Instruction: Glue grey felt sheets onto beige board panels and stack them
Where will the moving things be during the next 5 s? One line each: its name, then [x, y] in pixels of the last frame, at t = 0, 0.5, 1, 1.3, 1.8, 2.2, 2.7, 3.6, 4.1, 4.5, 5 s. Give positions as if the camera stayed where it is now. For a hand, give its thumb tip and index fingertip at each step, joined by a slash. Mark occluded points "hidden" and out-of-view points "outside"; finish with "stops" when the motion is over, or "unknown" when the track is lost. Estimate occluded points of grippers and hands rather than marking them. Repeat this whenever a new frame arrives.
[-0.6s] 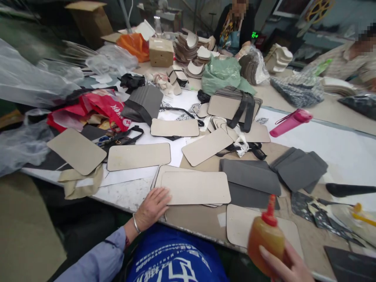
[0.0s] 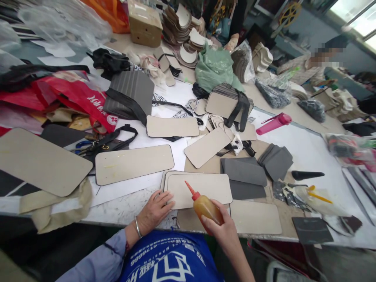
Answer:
amber glue bottle with red nozzle: [207, 208] [194, 196] [206, 195] [205, 195] [235, 195] [220, 198] [208, 206] [235, 207] [233, 208] [201, 217] [217, 223]
right hand: [205, 216]/[210, 201] [195, 200]/[197, 191] [205, 199]/[208, 192] [207, 199]/[208, 192] [235, 198]/[236, 194] [222, 200]/[222, 194] [209, 209]/[209, 201] [236, 211]/[236, 205] [232, 212]/[232, 205] [203, 220]/[202, 211] [218, 227]/[219, 218]

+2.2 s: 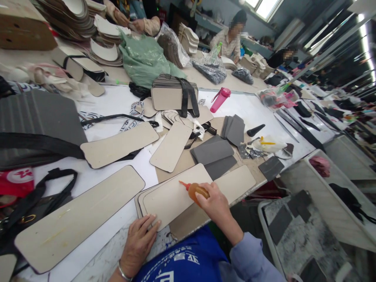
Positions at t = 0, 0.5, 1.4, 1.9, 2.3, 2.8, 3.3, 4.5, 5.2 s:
amber glue bottle with red nozzle: [198, 193] [190, 209] [214, 192] [212, 194] [187, 224] [205, 217] [222, 199] [218, 189] [207, 198]
left hand: [153, 230]/[161, 223] [158, 231]/[162, 224] [159, 232]/[163, 227] [157, 233]/[164, 227] [156, 233]/[161, 227] [156, 232]/[160, 230] stops
right hand: [202, 193]/[200, 187] [193, 210]/[190, 202] [216, 194]/[216, 188] [214, 197]/[212, 191] [191, 225]/[188, 215] [207, 219]/[205, 210] [224, 203]/[223, 195] [219, 192]/[220, 185] [218, 195]/[205, 193]

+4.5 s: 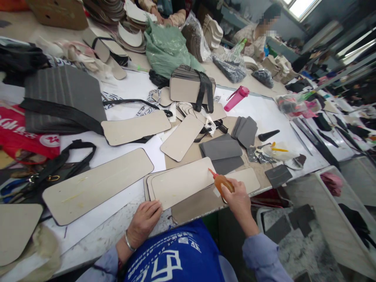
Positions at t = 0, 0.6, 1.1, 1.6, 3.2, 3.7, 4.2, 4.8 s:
amber glue bottle with red nozzle: [223, 184] [215, 189] [269, 168] stops
grey felt sheet: [222, 149] [222, 149] [222, 149] [222, 149] [264, 132] [296, 157] [243, 192] [243, 186]
right hand: [225, 186]/[226, 181] [225, 187]/[212, 184] [273, 172]/[269, 168] [265, 166]/[269, 166] [303, 140]/[308, 138] [334, 165]/[339, 163] [270, 192]/[271, 195] [264, 184]/[265, 188]

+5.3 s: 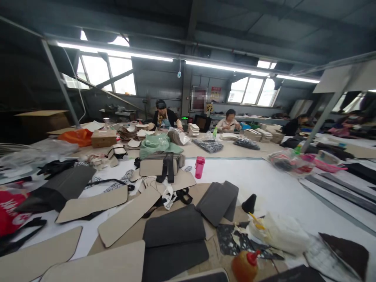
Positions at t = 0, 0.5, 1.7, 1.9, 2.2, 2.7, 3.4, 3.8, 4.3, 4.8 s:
grey felt sheet: [203, 279] outside outside outside outside outside outside outside stops
left hand: [164, 247]/[162, 244] outside outside outside outside outside outside outside outside outside
right hand: [221, 242]/[224, 249] outside outside outside outside outside outside outside outside outside

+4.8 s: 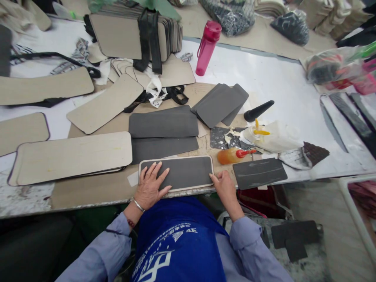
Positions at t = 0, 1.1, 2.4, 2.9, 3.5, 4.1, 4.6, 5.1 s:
grey felt sheet: [164, 147] [164, 147] [165, 140] [127, 152] [56, 174] [67, 155] [77, 153] [75, 155]
left hand: [169, 185]/[168, 170] [175, 181]/[173, 162] [163, 178]/[161, 162] [122, 167]/[137, 158] outside/[23, 181] [16, 158]/[12, 170] [24, 157]/[15, 167] [27, 158]/[18, 158]
right hand: [214, 174]/[217, 177] [191, 171]/[194, 154] [193, 131]/[197, 132] unknown

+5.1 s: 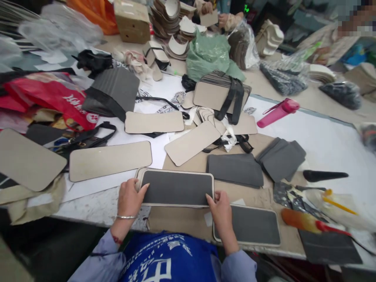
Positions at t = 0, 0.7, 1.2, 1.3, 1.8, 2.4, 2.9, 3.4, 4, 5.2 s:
left hand: [149, 184]/[141, 181] [136, 184]/[134, 182] [137, 187]/[134, 183] [137, 187]/[134, 183] [134, 186]/[133, 184] [167, 191]/[166, 177] [168, 191]/[167, 176] [177, 193]/[179, 178] [166, 186]/[161, 169] [138, 185]/[138, 185]
right hand: [211, 195]/[215, 196] [204, 193]/[210, 194] [205, 193]/[209, 195] [205, 193]/[209, 195] [205, 193]/[210, 195] [205, 192]/[209, 195] [205, 187]/[213, 180] [185, 187]/[187, 173] [185, 187]/[187, 173] [210, 193]/[209, 188]

